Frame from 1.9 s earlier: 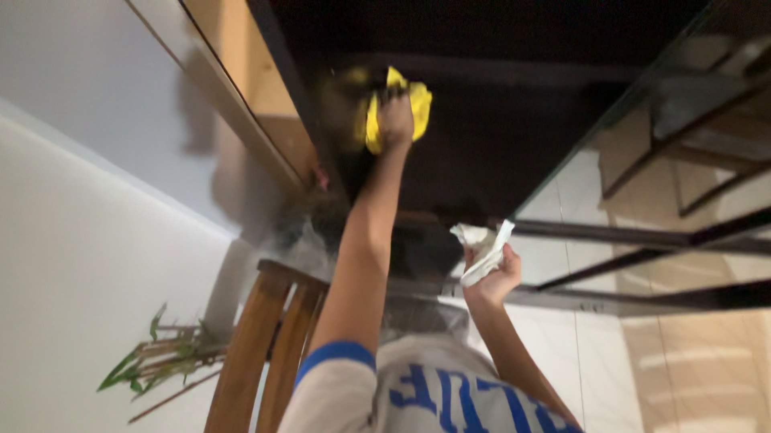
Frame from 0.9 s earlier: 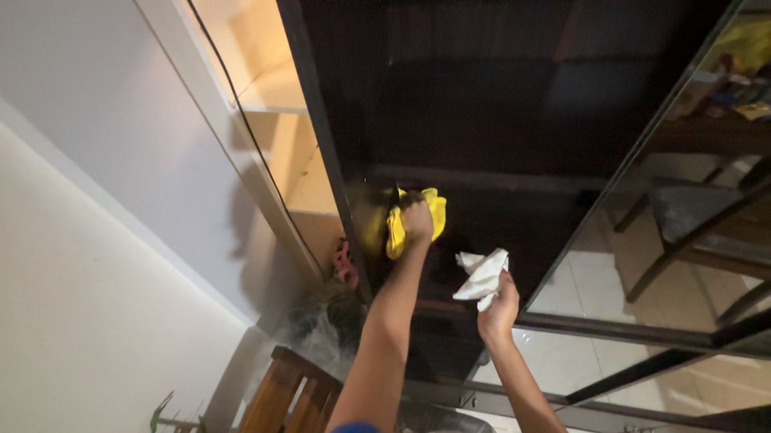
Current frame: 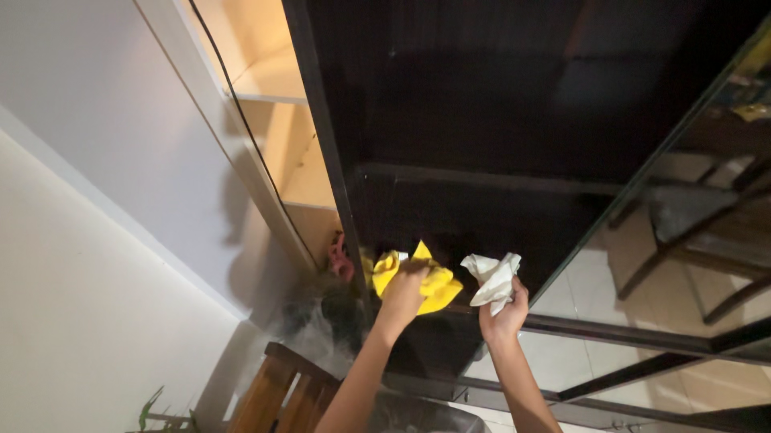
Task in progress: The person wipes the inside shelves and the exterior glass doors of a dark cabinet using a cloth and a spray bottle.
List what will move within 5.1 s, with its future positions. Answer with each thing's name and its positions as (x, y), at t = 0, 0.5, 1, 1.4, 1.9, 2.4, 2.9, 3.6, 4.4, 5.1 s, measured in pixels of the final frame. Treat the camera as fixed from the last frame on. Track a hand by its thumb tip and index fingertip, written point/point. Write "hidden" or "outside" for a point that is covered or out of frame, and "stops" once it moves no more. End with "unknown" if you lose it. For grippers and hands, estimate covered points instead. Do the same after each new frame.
yellow cleaning cloth: (418, 279) (416, 211) (428, 226) (419, 296) (433, 296) (463, 306) (488, 230) (480, 221) (408, 303) (406, 329)
crumpled white wipe: (493, 279) (494, 283) (494, 283) (494, 285) (512, 309) (535, 346) (528, 346) (509, 360) (500, 343) (464, 259)
left hand: (421, 289)/(431, 264) (420, 193)/(417, 187) (445, 229)/(436, 212) (442, 301)/(430, 280) (476, 314)/(479, 297) (503, 312)/(508, 297) (523, 238)/(521, 207) (519, 228)/(508, 203) (419, 309)/(414, 292) (390, 326)/(390, 312)
right hand: (518, 281)/(508, 267) (519, 282)/(507, 268) (519, 284)/(505, 269) (519, 284)/(506, 271) (537, 311)/(522, 298) (569, 347)/(549, 333) (561, 353)/(542, 347) (536, 363)/(521, 363) (529, 351)/(512, 341) (483, 258)/(472, 257)

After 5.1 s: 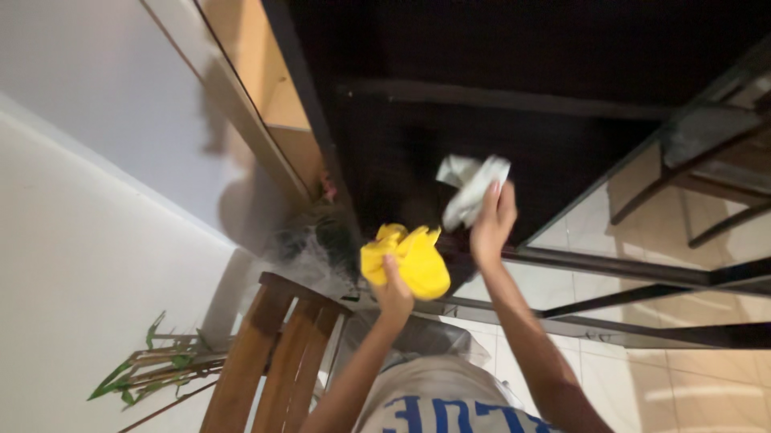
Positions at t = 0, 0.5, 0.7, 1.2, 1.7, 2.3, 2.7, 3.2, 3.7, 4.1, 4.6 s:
yellow cleaning cloth: (406, 259) (385, 286) (370, 284) (379, 286) (408, 253) (347, 268) (340, 271) (339, 269) (366, 263) (434, 251) (491, 189)
crumpled white wipe: (471, 186) (457, 150) (452, 137) (441, 110) (490, 193) (422, 199) (480, 181) (494, 194) (497, 230) (483, 225) (537, 273)
left hand: (390, 255)/(389, 242) (357, 278)/(365, 261) (343, 285)/(350, 267) (354, 282)/(359, 267) (392, 256)/(385, 235) (325, 277)/(316, 252) (319, 278)/(309, 255) (317, 275)/(307, 253) (349, 262)/(337, 244) (421, 247)/(411, 228) (519, 178)/(511, 152)
right hand: (492, 186)/(480, 185) (437, 85)/(434, 85) (420, 96)/(423, 92) (405, 121)/(417, 103) (445, 211)/(455, 189) (392, 228)/(409, 201) (429, 187)/(459, 169) (435, 208)/(470, 183) (461, 255)/(474, 224) (460, 256)/(461, 236) (549, 287)/(547, 273)

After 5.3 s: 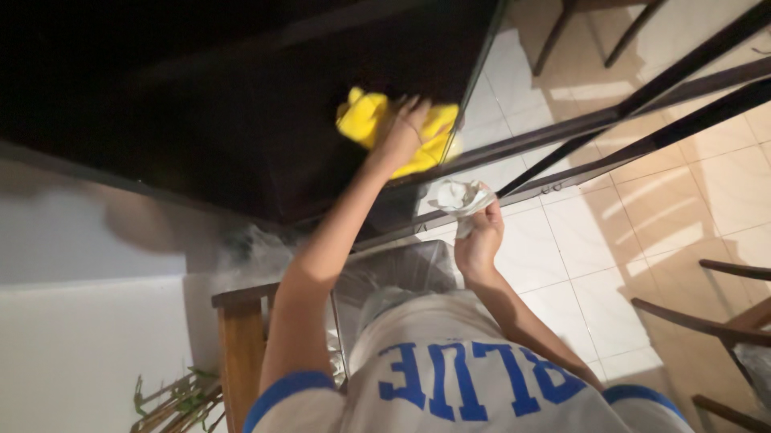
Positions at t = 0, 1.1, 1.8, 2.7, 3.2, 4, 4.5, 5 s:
yellow cleaning cloth: (395, 130) (388, 251) (240, 10) (318, 35) (368, 183) (380, 114) (415, 92) (451, 98)
crumpled white wipe: (459, 200) (469, 218) (469, 226) (467, 225) (472, 220) (453, 227) (467, 223) (457, 219)
left hand: (442, 128)/(427, 101) (362, 234)/(367, 224) outside outside (413, 175)/(415, 167) (352, 67)/(382, 63) (404, 47)/(440, 56) (422, 86)/(436, 74)
right hand: (477, 203)/(478, 185) (492, 213)/(483, 200) (490, 217)/(484, 205) (489, 216)/(482, 204) (498, 210)/(490, 200) (476, 215)/(470, 206) (491, 214)/(484, 203) (483, 212)/(476, 200)

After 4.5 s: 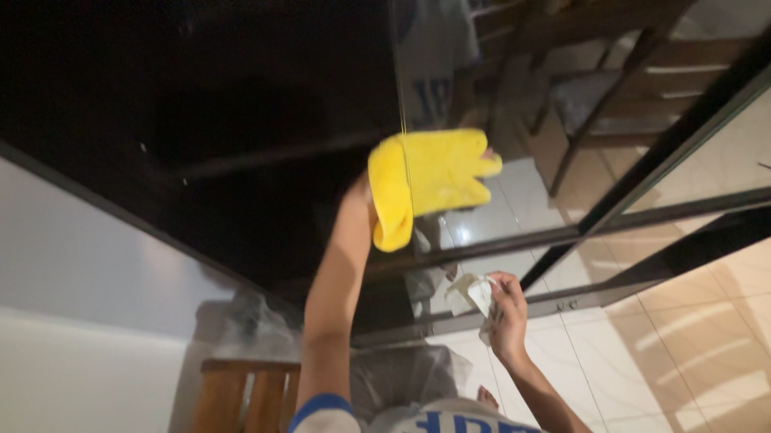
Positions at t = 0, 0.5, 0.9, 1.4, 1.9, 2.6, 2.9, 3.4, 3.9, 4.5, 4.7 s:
yellow cleaning cloth: (424, 178) (447, 182) (450, 183) (457, 159) (494, 35) (456, 101) (444, 109) (432, 191) (431, 222) (318, 329) (324, 323)
crumpled white wipe: (473, 296) (464, 292) (468, 297) (466, 298) (468, 293) (459, 304) (466, 303) (471, 314) (480, 317) (487, 323) (488, 322)
left hand: (416, 147)/(444, 155) (424, 171)/(438, 165) (423, 152)/(442, 144) (425, 125)/(448, 117) outside (434, 51)/(438, 45) (433, 101)/(428, 90) (425, 189)/(424, 180) (418, 236)/(416, 233) (314, 298)/(306, 290) (330, 288)/(321, 277)
right hand: (496, 289)/(490, 279) (488, 287)/(483, 276) (489, 289)/(484, 278) (488, 292)/(483, 281) (494, 290)/(488, 279) (477, 288)/(471, 278) (484, 289)/(477, 278) (484, 298)/(478, 287) (500, 312)/(495, 302) (507, 314)/(503, 306) (506, 312)/(502, 304)

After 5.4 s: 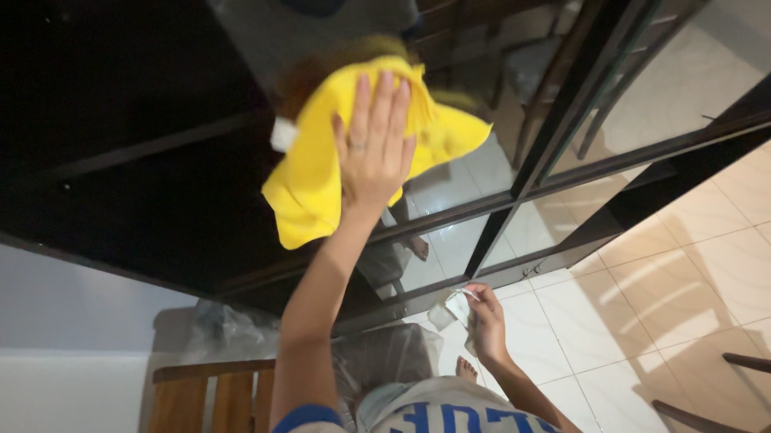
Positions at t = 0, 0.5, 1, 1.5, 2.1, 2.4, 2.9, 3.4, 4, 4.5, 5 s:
yellow cleaning cloth: (355, 142) (382, 220) (422, 157) (426, 204) (432, 222) (433, 224) (284, 252) (392, 193) (398, 204) (407, 205) (419, 184)
crumpled white wipe: (452, 310) (463, 306) (467, 307) (473, 294) (482, 290) (485, 294) (485, 293) (450, 301) (434, 292) (426, 292) (428, 289)
left hand: (398, 124)/(400, 92) (416, 201)/(437, 184) (449, 124)/(482, 106) (460, 197)/(477, 184) (461, 206)/(471, 186) (467, 210)/(476, 192) (260, 223)/(256, 221) (424, 157)/(424, 158) (426, 193)/(425, 192) (435, 191)/(441, 180) (431, 169)/(446, 149)
right hand: (472, 301)/(467, 291) (485, 297)/(480, 287) (488, 298)/(483, 287) (495, 288)/(490, 279) (507, 289)/(504, 277) (507, 289)/(503, 279) (507, 287)/(502, 277) (472, 297)/(469, 287) (453, 288)/(450, 278) stops

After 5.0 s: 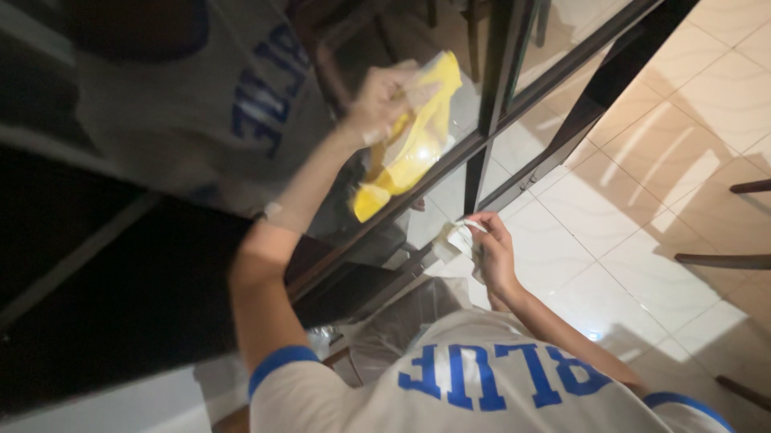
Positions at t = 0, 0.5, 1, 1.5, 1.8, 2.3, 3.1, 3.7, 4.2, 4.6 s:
yellow cleaning cloth: (412, 138) (408, 153) (421, 146) (407, 155) (404, 155) (400, 160) (390, 138) (401, 122) (415, 127) (418, 140)
crumpled white wipe: (455, 242) (454, 241) (459, 246) (450, 253) (447, 247) (446, 243) (445, 240) (454, 240) (465, 245) (486, 246)
left hand: (419, 118)/(428, 89) (405, 142)/(416, 106) (406, 150)/(411, 144) (384, 162)/(383, 163) (382, 162)/(385, 157) (382, 190)/(383, 182) (384, 110)/(376, 123) (397, 98)/(393, 113) (434, 78)/(440, 76) (468, 78)/(476, 73)
right hand: (476, 235)/(469, 225) (474, 233)/(469, 223) (476, 232)/(471, 224) (466, 233)/(459, 226) (460, 231)/(454, 225) (463, 228)/(456, 221) (462, 226)/(457, 219) (472, 225)/(466, 217) (484, 234)/(477, 224) (509, 238)/(503, 227)

